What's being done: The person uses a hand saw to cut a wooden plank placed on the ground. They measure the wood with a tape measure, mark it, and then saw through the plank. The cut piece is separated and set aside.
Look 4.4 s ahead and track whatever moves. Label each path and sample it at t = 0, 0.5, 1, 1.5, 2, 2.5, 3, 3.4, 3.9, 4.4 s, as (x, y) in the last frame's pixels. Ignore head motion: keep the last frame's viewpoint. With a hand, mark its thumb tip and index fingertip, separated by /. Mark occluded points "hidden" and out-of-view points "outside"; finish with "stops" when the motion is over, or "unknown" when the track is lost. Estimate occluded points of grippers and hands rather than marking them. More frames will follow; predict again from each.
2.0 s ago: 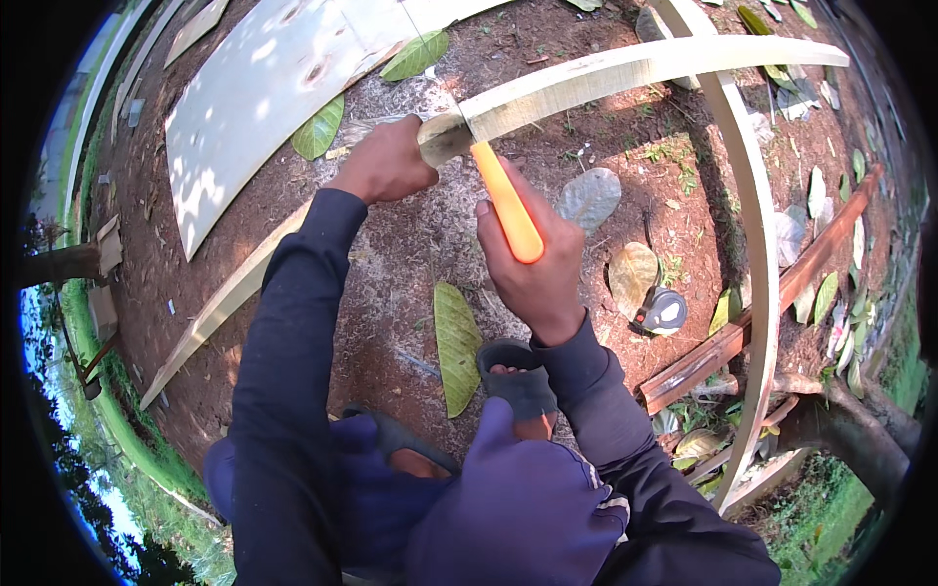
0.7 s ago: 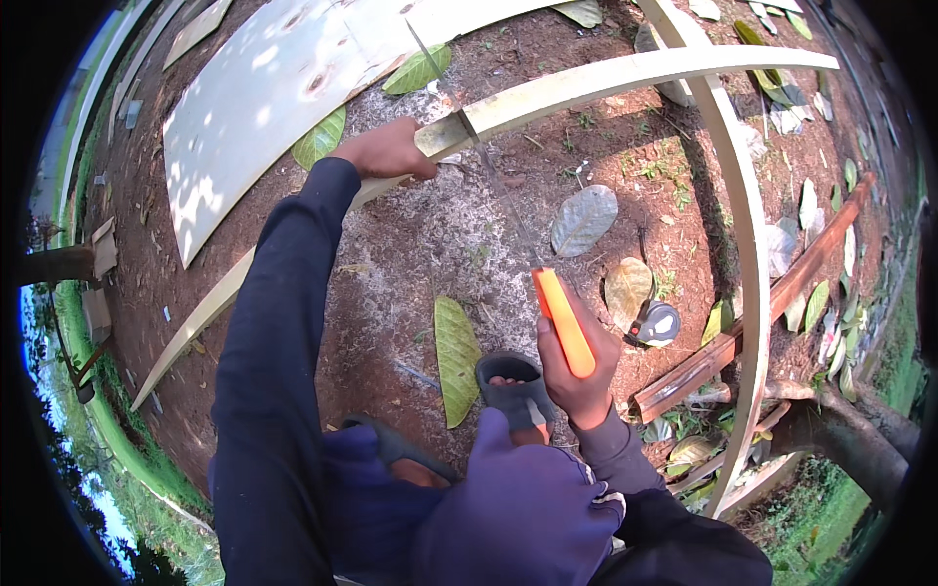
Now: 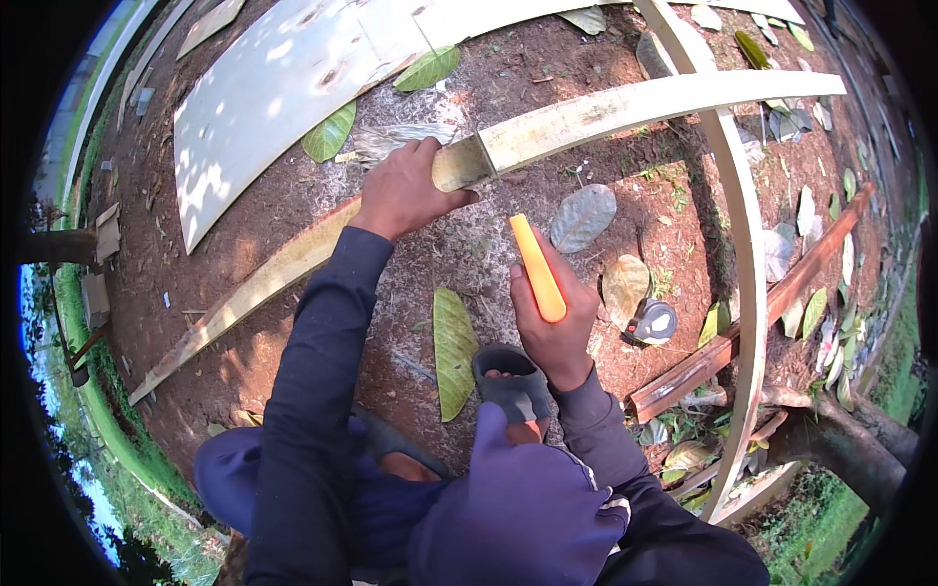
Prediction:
hand saw with orange handle: (509, 199) (538, 290) (541, 301) (529, 261) (518, 208) (502, 170) (540, 280) (529, 245) (527, 245) (525, 236)
long pale wooden plank with saw cut: (466, 161) (455, 165) (464, 183) (471, 190) (480, 186) (473, 190) (462, 161) (457, 165) (463, 164) (466, 163)
left hand: (465, 200)/(432, 157) (451, 201)/(411, 173) (462, 220)/(413, 201) (467, 221)/(422, 205) (473, 215)/(426, 205) (471, 219)/(425, 203) (451, 199)/(418, 163) (451, 197)/(417, 171) (447, 199)/(415, 170) (436, 194)/(414, 166)
right hand: (517, 275)/(536, 229) (551, 379)/(568, 334) (558, 379)/(573, 338) (541, 340)/(556, 295) (524, 301)/(545, 253) (514, 260)/(532, 210) (554, 370)/(570, 330) (546, 326)/(559, 283) (540, 321)/(552, 278) (534, 306)/(548, 267)

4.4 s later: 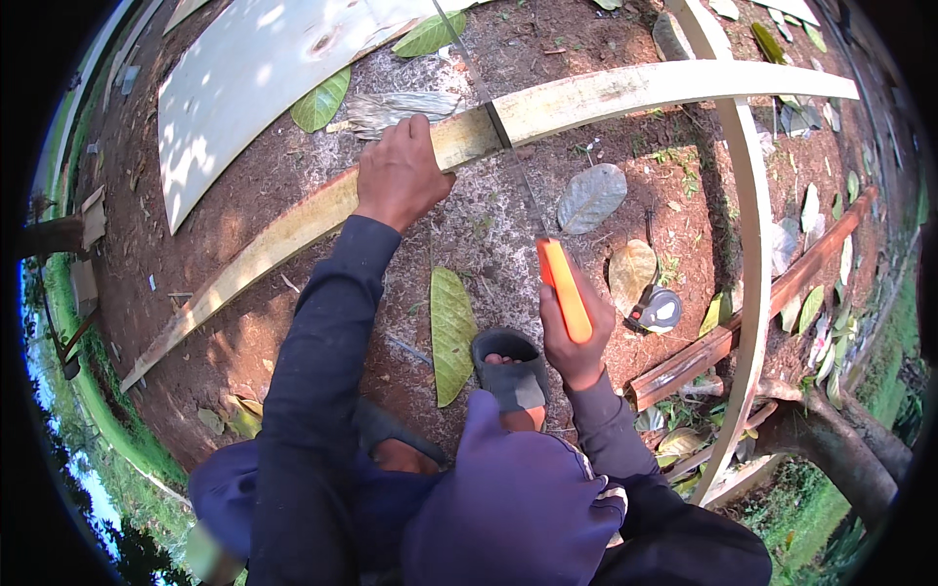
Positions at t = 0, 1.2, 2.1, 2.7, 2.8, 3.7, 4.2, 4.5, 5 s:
hand saw with orange handle: (536, 217) (530, 216) (517, 169) (553, 282) (551, 256) (551, 278) (540, 249) (539, 240) (555, 280)
right hand: (544, 291)/(560, 251) (542, 289)/(556, 248) (528, 252)/(544, 208) (568, 367)/(578, 332) (565, 341)/(574, 304) (565, 361)/(578, 323) (558, 325)/(570, 290) (550, 310)/(562, 274) (568, 361)/(581, 323)

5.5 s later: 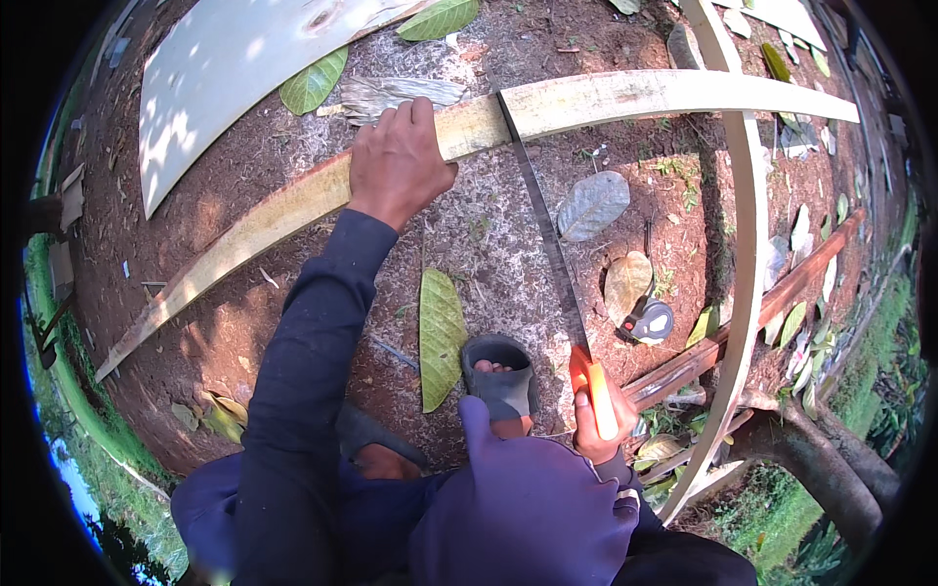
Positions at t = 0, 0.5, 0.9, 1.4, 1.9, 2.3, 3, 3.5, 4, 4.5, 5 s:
hand saw with orange handle: (566, 293) (554, 297) (548, 265) (509, 118) (582, 197) (547, 199) (534, 207) (548, 204) (553, 216) (533, 145) (538, 215)
long pale wooden plank with saw cut: (475, 126) (472, 131) (472, 127) (469, 123) (471, 116) (478, 90) (464, 94) (467, 100) (466, 103) (472, 94) (462, 105)
left hand: (436, 158)/(417, 131) (441, 158)/(419, 133) (437, 159)/(415, 130) (438, 150)/(438, 98) (431, 153)/(438, 135) (465, 89)/(451, 94) (489, 84)/(430, 107) (491, 83)/(432, 103) (489, 86)/(430, 103) (480, 80)/(433, 97) (469, 81)/(430, 92)
right hand: (575, 375)/(588, 336) (562, 374)/(578, 335) (556, 340)/(571, 303) (511, 181)/(536, 138) (572, 303)/(603, 256) (552, 293)/(580, 247) (540, 302)/(566, 256) (561, 306)/(583, 257) (560, 307)/(580, 257) (538, 245)/(558, 200) (538, 280)/(558, 236)

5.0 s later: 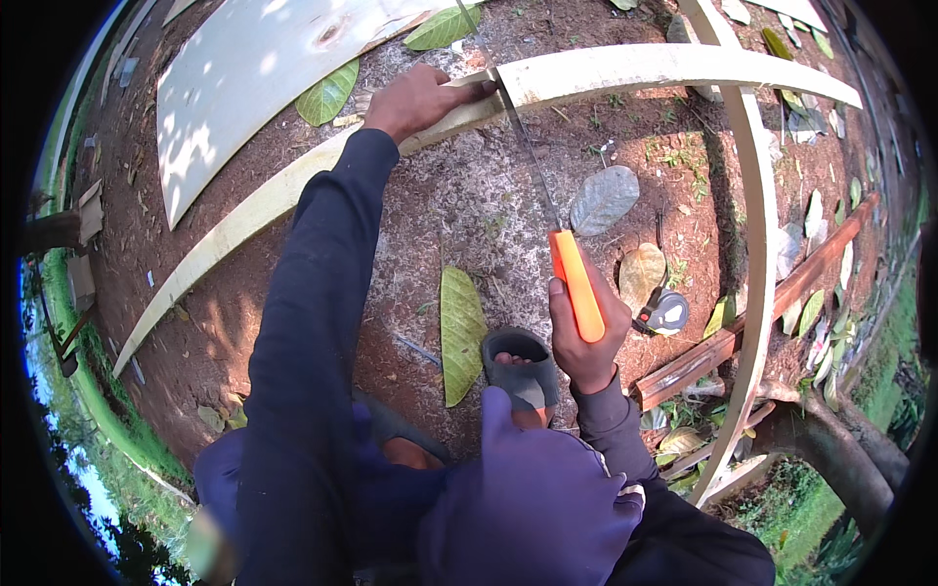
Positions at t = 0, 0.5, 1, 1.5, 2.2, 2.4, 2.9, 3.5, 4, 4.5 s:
hand saw with orange handle: (548, 208) (540, 149) (533, 137) (553, 231) (537, 145) (543, 206) (541, 116) (545, 187) (551, 255) (545, 221)
long pale wooden plank with saw cut: (472, 105) (479, 99) (478, 101) (477, 100) (479, 93) (468, 95) (487, 92) (473, 93) stops
left hand: (477, 83)/(441, 95) (494, 85)/(447, 97) (495, 87)/(449, 99) (475, 69)/(441, 93) (456, 73)/(445, 82) (436, 71)/(430, 80) (449, 75)/(442, 80) (442, 77)/(431, 87) stops
right hand: (550, 270)/(568, 227) (545, 233)/(563, 191) (542, 216)/(558, 174) (557, 293)/(575, 255) (550, 222)/(564, 181) (557, 277)/(572, 238) (550, 205)/(562, 171) (552, 258)/(569, 215) (556, 315)/(573, 273) (552, 284)/(571, 242)

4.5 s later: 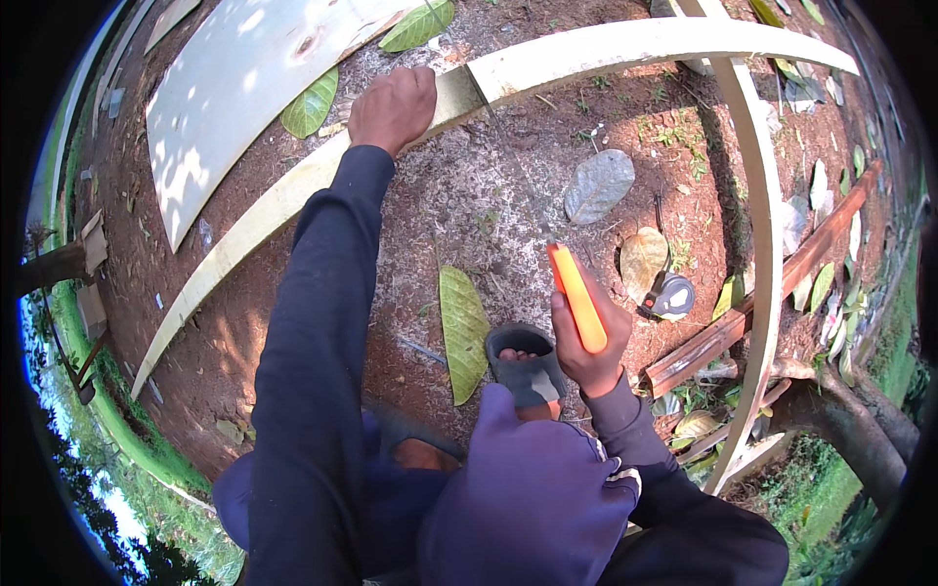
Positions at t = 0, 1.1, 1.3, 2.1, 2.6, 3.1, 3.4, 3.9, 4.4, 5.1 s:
hand saw with orange handle: (539, 217) (524, 163) (542, 203) (547, 247) (537, 206) (525, 162) (552, 242) (549, 240) (545, 223) (562, 227)
long pale wooden plank with saw cut: (454, 94) (463, 98) (464, 92) (456, 94) (461, 90) (461, 91) (463, 95) (459, 95) (467, 93) (448, 75)
left hand: (425, 78)/(414, 89) (431, 78)/(421, 90) (426, 82)/(419, 87) (426, 83)/(419, 90) (428, 79)/(421, 86) (428, 75)/(422, 83) (427, 73)/(423, 91) (427, 79)/(422, 92) (433, 76)/(424, 90) (417, 57)/(413, 65)
right hand: (551, 281)/(568, 237) (538, 242)/(553, 195) (547, 270)/(559, 224) (560, 315)/(571, 274) (545, 256)/(556, 217) (535, 230)/(548, 188) (563, 307)/(575, 269) (561, 312)/(571, 272) (550, 283)/(564, 245) (582, 322)/(603, 277)

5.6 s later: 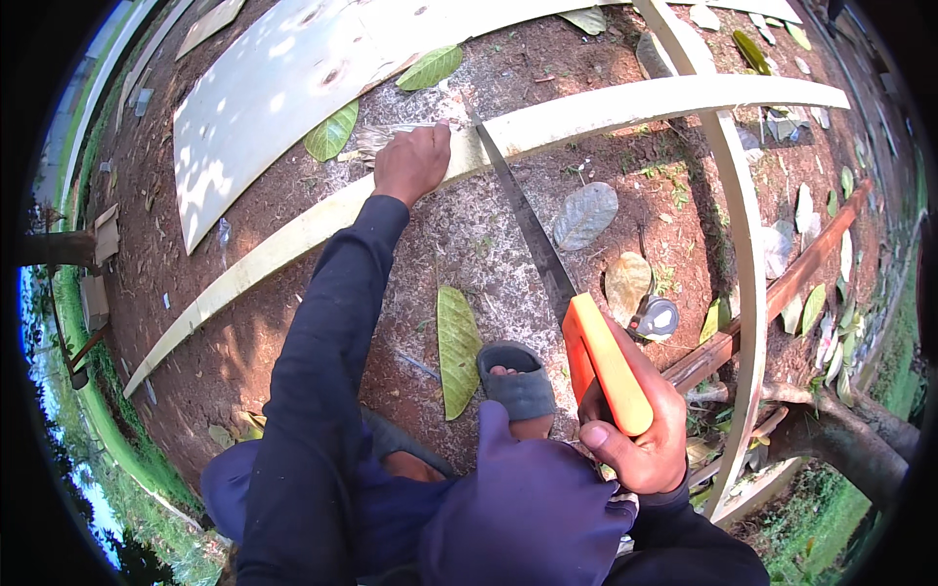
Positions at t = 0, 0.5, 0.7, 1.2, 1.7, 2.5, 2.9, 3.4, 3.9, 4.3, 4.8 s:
hand saw with orange handle: (557, 281) (539, 113) (559, 236) (649, 258) (662, 246) (597, 279) (601, 276) (601, 276) (601, 276) (605, 280) (608, 280)
long pale wooden plank with saw cut: (465, 151) (461, 148) (466, 147) (487, 145) (487, 145) (487, 145) (487, 145) (461, 146) (465, 138) (461, 135) (455, 115)
left hand: (442, 133)/(430, 142) (444, 127)/(436, 139) (449, 127)/(437, 144) (444, 116)/(430, 114) (438, 122)/(418, 110) (456, 146)/(432, 126) (441, 197)/(425, 144) (402, 194)/(407, 145) (399, 191)/(413, 149) (391, 185)/(415, 158) (398, 140)/(406, 138)
right hand: (583, 417)/(606, 310) (694, 132)/outside (593, 337)/(621, 293) (661, 344)/(677, 316) (673, 346)/(690, 321) (538, 373)/(557, 336) (736, 296)/(772, 285) (736, 289)/(756, 279) (739, 282)/(767, 271) (561, 363)/(566, 333) (565, 380)/(570, 343)

